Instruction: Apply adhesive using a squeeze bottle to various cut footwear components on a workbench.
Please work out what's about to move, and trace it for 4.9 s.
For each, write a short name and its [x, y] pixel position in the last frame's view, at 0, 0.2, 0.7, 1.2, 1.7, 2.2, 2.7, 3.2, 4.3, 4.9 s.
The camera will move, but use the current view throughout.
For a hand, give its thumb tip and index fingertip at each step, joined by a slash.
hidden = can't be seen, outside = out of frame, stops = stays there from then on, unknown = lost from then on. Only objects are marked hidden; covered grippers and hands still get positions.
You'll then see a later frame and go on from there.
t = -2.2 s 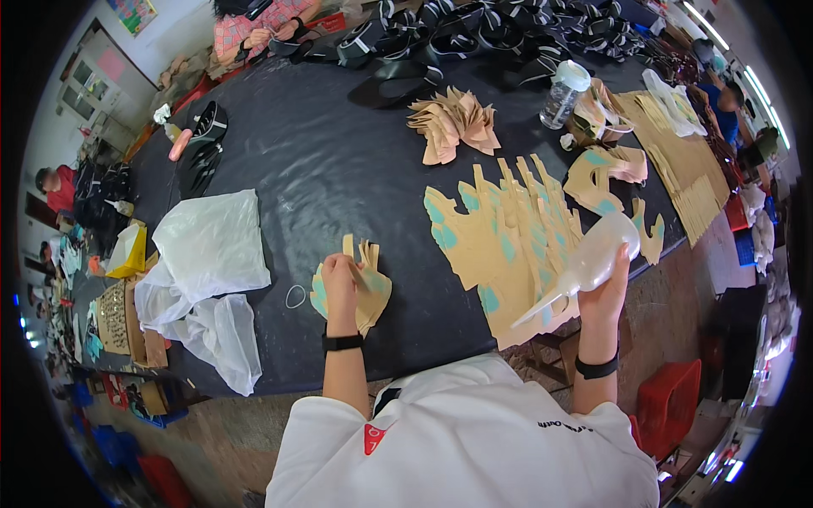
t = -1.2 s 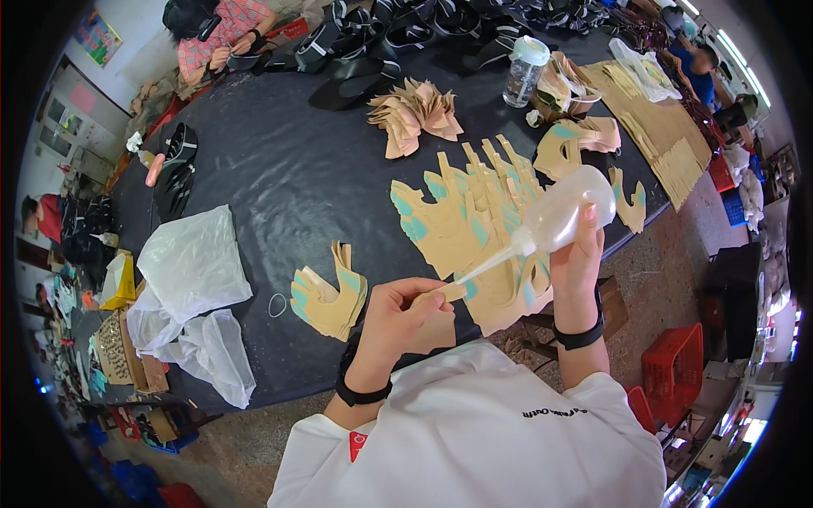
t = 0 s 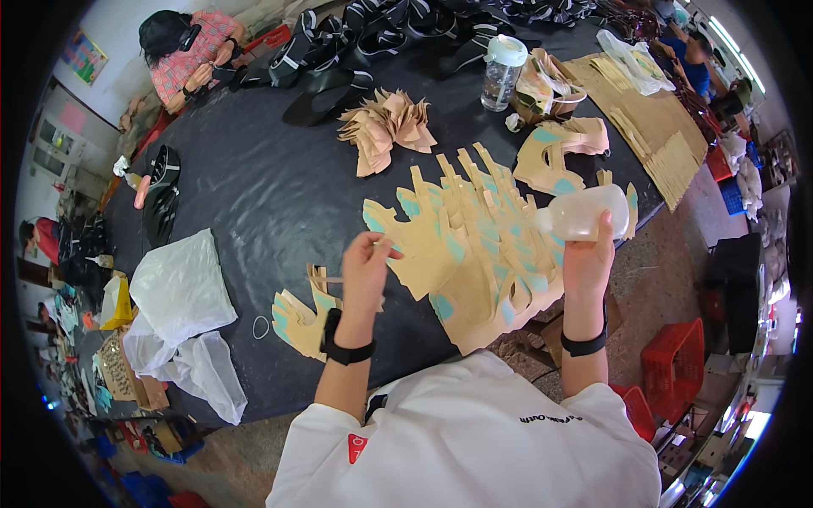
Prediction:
translucent squeeze glue bottle: [582, 215] [595, 229] [599, 236] [546, 232] [531, 249] [522, 256] [522, 257] [526, 260] [535, 253] [539, 234]
tan shoe upper with teal patches: [368, 287] [411, 265] [408, 257] [416, 265] stops
tan shoe upper with teal patches: hidden hidden hidden [317, 314] [318, 313] [316, 313] [317, 309] [310, 316] [374, 370] [380, 368]
left hand: [390, 239]/[391, 238] [434, 241]/[431, 241] [425, 232]/[411, 218] [315, 278]/[313, 283] [308, 288]/[313, 287] [310, 281]/[312, 281] [318, 276]/[321, 275] [302, 279]/[320, 285] [402, 337]/[409, 333] [410, 334]/[416, 330]
right hand: [610, 215]/[599, 196] [624, 228]/[611, 211] [628, 235]/[613, 218] [577, 225]/[562, 209] [563, 245]/[549, 224] [554, 254]/[541, 230] [552, 256]/[540, 234] [557, 258]/[544, 234] [568, 249]/[561, 218] [567, 238]/[559, 209]

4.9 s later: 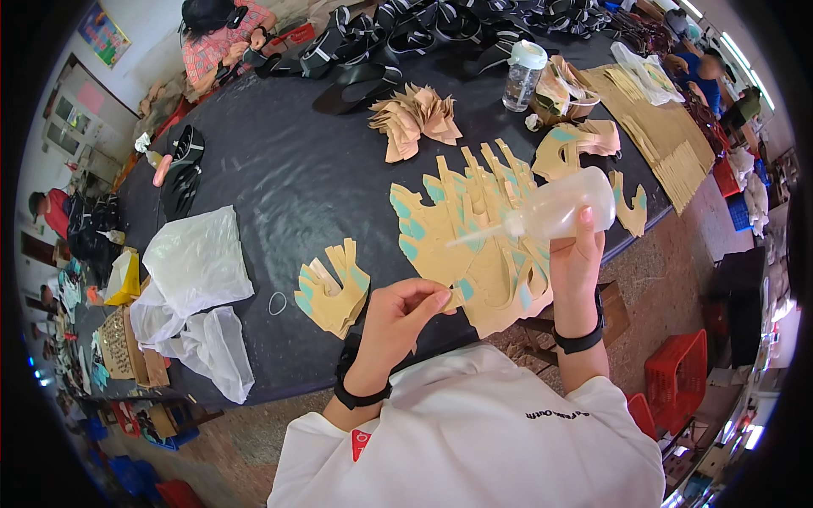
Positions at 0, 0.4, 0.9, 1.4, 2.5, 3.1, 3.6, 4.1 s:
translucent squeeze glue bottle: [561, 207] [600, 210] [629, 242] [608, 226] [600, 226] [557, 220] [557, 230] [542, 221]
tan shoe upper with teal patches: [413, 325] [418, 265] [443, 240] [422, 242] [437, 251] [430, 255] stops
tan shoe upper with teal patches: hidden hidden hidden hidden [335, 289] [333, 288] [314, 278] [359, 327]
left hand: [443, 292]/[448, 291] [428, 217]/[424, 226] [450, 201]/[446, 211] [421, 199]/[417, 210] [434, 226]/[431, 219] [359, 260]/[353, 260] [288, 263]/[288, 255] [392, 292]/[396, 288]
right hand: [586, 207]/[578, 187] [628, 211]/[615, 191] [654, 244]/[643, 227] [634, 227]/[623, 211] [625, 224]/[614, 210] [584, 215]/[568, 201] [586, 226]/[573, 208] [571, 213]/[559, 195]

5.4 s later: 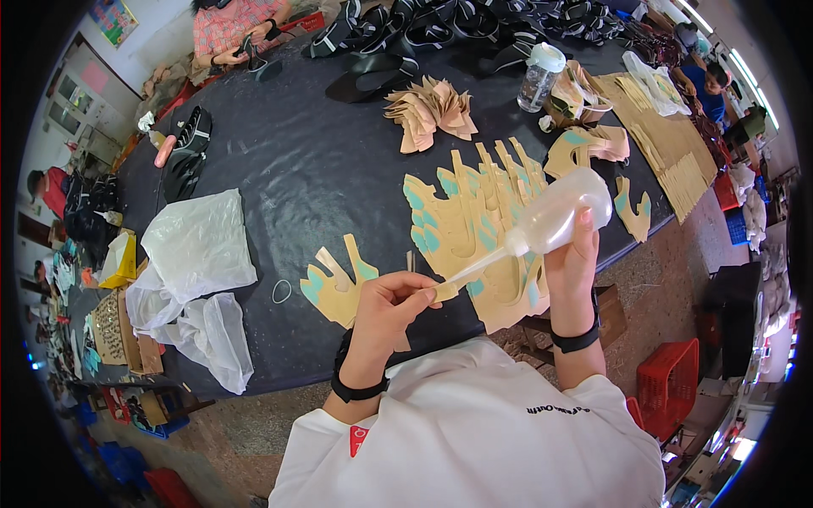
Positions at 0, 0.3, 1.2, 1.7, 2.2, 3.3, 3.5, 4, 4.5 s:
translucent squeeze glue bottle: [559, 215] [564, 212] [481, 260] [375, 288] [392, 280] [568, 262] [551, 258] [534, 264] [521, 272]
tan shoe upper with teal patches: [399, 317] [398, 317] [349, 294] [309, 299] [260, 340] [448, 257] stops
tan shoe upper with teal patches: [338, 292] [338, 292] [385, 290] [339, 289] [337, 291] [337, 291] [334, 286] [338, 286] [322, 284]
left hand: [429, 292]/[436, 285] [427, 289]/[433, 283] [296, 247]/[304, 250] [270, 268]/[273, 266] [218, 293]/[223, 293] [420, 233]/[407, 218] [354, 259]/[347, 256] [349, 254]/[348, 253] [285, 254]/[293, 249]
right hand: [585, 208]/[575, 188] [591, 208]/[578, 188] [503, 227]/[477, 231] [387, 265]/[373, 271] [407, 255]/[394, 260] [594, 244]/[566, 243] [576, 238]/[548, 239] [561, 243]/[533, 242] [549, 253]/[522, 250]

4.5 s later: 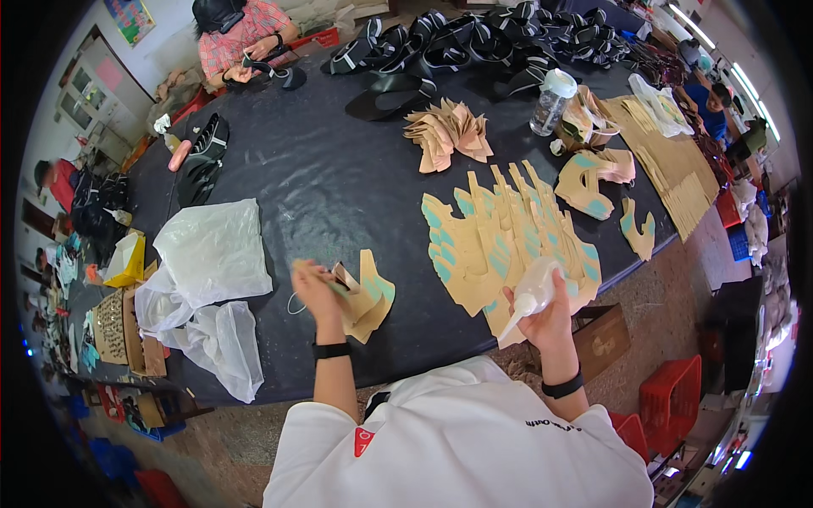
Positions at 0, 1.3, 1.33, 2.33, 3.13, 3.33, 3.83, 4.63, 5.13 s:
translucent squeeze glue bottle: [535, 288] [567, 241] [567, 242] [600, 270] [581, 265] [575, 260] [576, 239] [577, 247] [579, 256]
tan shoe upper with teal patches: [340, 297] [446, 341] [446, 340] [468, 293] [470, 280] stops
tan shoe upper with teal patches: [368, 302] [368, 302] [368, 302] [368, 302] [363, 293] [364, 291] [458, 329] [455, 328] [442, 293]
left hand: [304, 266]/[312, 261] [453, 310]/[456, 306] [453, 310]/[456, 306] [484, 256]/[483, 258] [359, 270]/[348, 265] [354, 259]/[355, 254] [451, 298]/[453, 295] [456, 302]/[459, 298] [428, 249]/[431, 251]
right hand: [562, 270]/[535, 268] [593, 232]/[582, 213] [593, 233]/[582, 213] [626, 262]/[606, 249] [608, 253]/[590, 241] [604, 247]/[583, 234] [607, 234]/[591, 215] [600, 242]/[590, 222] [606, 248]/[589, 232]

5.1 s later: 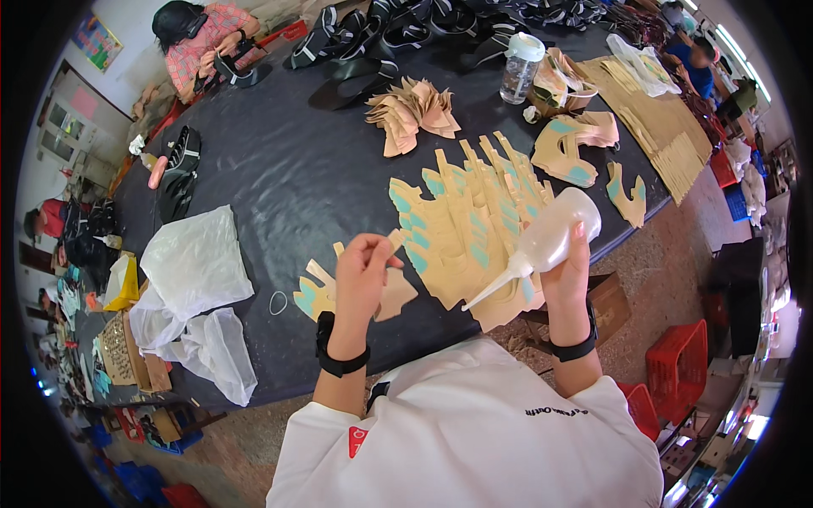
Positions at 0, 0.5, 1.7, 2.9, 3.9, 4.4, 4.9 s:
translucent squeeze glue bottle: [554, 232] [598, 248] [534, 247] [442, 269] [480, 262] [540, 221] [549, 224]
tan shoe upper with teal patches: [389, 290] [450, 278] stops
tan shoe upper with teal patches: [324, 296] [324, 296] [330, 292] [323, 294] [307, 293] [390, 354] [402, 350]
left hand: [384, 239]/[389, 241] [470, 233]/[465, 238] [358, 267]/[347, 265] [354, 271]/[346, 265] [271, 264]/[279, 256] [416, 296]/[421, 293] [437, 302]/[441, 298]
right hand: [582, 223]/[565, 205] [623, 241]/[604, 226] [559, 234]/[544, 220] [452, 253]/[450, 247] [495, 247]/[489, 238] [570, 211]/[554, 193] [577, 215]/[566, 197]

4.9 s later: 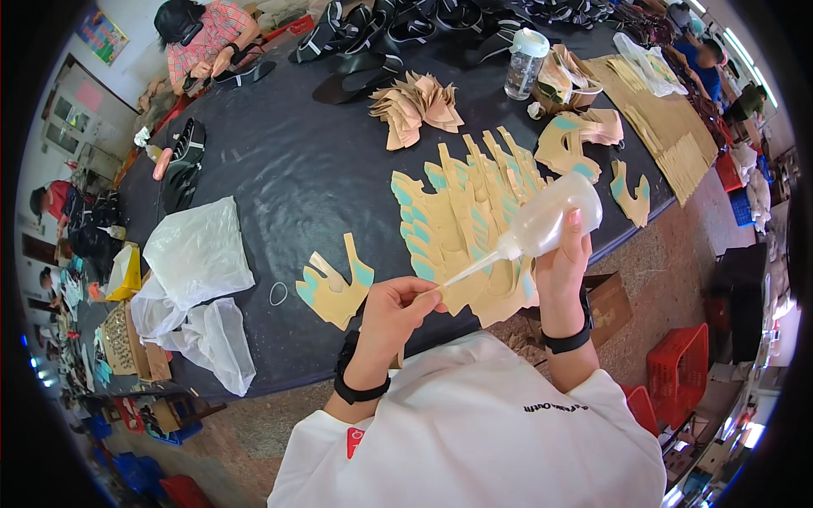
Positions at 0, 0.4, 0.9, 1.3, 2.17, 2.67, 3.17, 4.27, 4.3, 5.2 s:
translucent squeeze glue bottle: [550, 218] [548, 225] [557, 231] [589, 250] [567, 244] [549, 232] [556, 216] [548, 224] [549, 225] [593, 252]
tan shoe upper with teal patches: [396, 338] [406, 330] [397, 297] [438, 299] [444, 285] [444, 285] [444, 285] [444, 285] [444, 285] hidden
tan shoe upper with teal patches: [334, 293] [334, 293] [334, 293] [334, 293] [339, 279] [326, 305] [380, 323] [396, 298] [394, 289] [447, 288]
left hand: [436, 293]/[440, 290] [434, 290]/[439, 288] [406, 251]/[412, 251] [469, 259]/[469, 263] [360, 242]/[358, 240] [290, 245]/[306, 246] [417, 289]/[422, 285] [416, 265]/[421, 266] [411, 258]/[416, 259] [416, 256]/[410, 241]
right hand: [578, 209]/[568, 192] [573, 214]/[563, 194] [583, 218]/[567, 202] [619, 240]/[597, 225] [598, 231]/[576, 217] [581, 218]/[559, 204] [587, 209]/[569, 192] [580, 211]/[566, 192] [579, 212]/[565, 194] [623, 244]/[604, 227]

